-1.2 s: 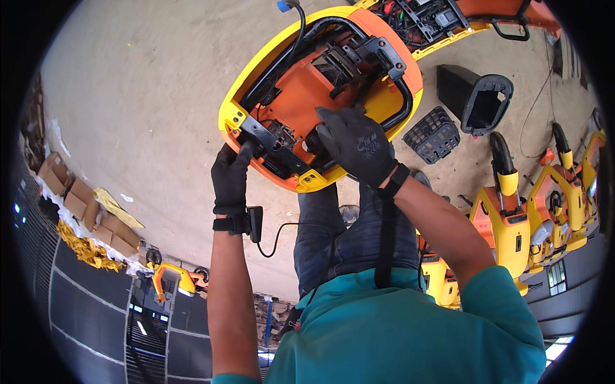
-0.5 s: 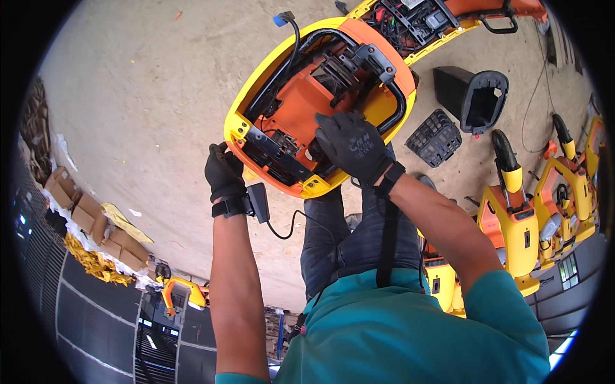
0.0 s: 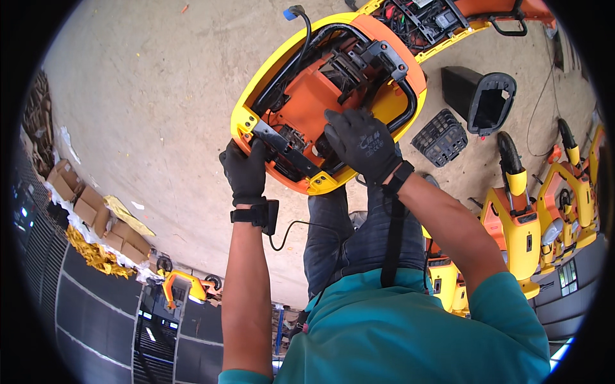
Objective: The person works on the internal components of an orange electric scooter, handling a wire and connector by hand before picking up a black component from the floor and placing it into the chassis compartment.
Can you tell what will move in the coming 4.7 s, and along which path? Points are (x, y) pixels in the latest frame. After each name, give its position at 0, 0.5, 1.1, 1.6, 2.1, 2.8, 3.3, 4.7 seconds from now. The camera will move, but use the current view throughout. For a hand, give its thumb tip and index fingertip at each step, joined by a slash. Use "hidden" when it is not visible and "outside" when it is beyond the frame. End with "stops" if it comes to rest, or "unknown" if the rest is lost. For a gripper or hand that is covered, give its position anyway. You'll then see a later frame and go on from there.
small thin metal bit: hidden hidden hidden (250, 267) (354, 285) hidden hidden hidden
left hand: (260, 143)/(255, 144) (253, 140)/(246, 141) (238, 177)/(240, 175) (252, 276)/(255, 273) (355, 289)/(352, 285) (344, 264)/(344, 259) (304, 257)/(306, 252) (366, 260)/(367, 257)
right hand: (334, 131)/(334, 114) (336, 132)/(334, 115) (342, 116)/(342, 109) (254, 138)/(257, 125) (257, 122)/(259, 112) (255, 117)/(259, 107) (268, 99)/(266, 89) (268, 125)/(243, 125)

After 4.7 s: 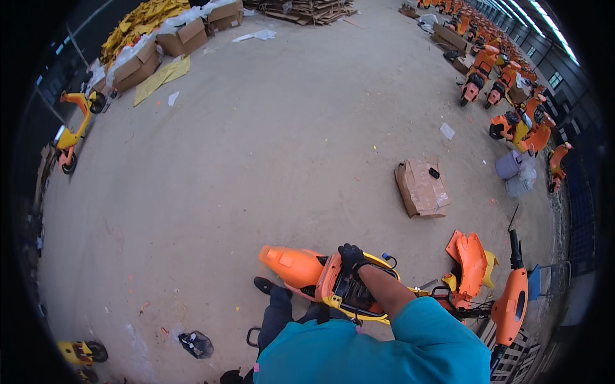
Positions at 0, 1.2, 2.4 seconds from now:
left hand: (241, 361)/(238, 361) (248, 377)/(249, 375) (251, 380)/(250, 375)

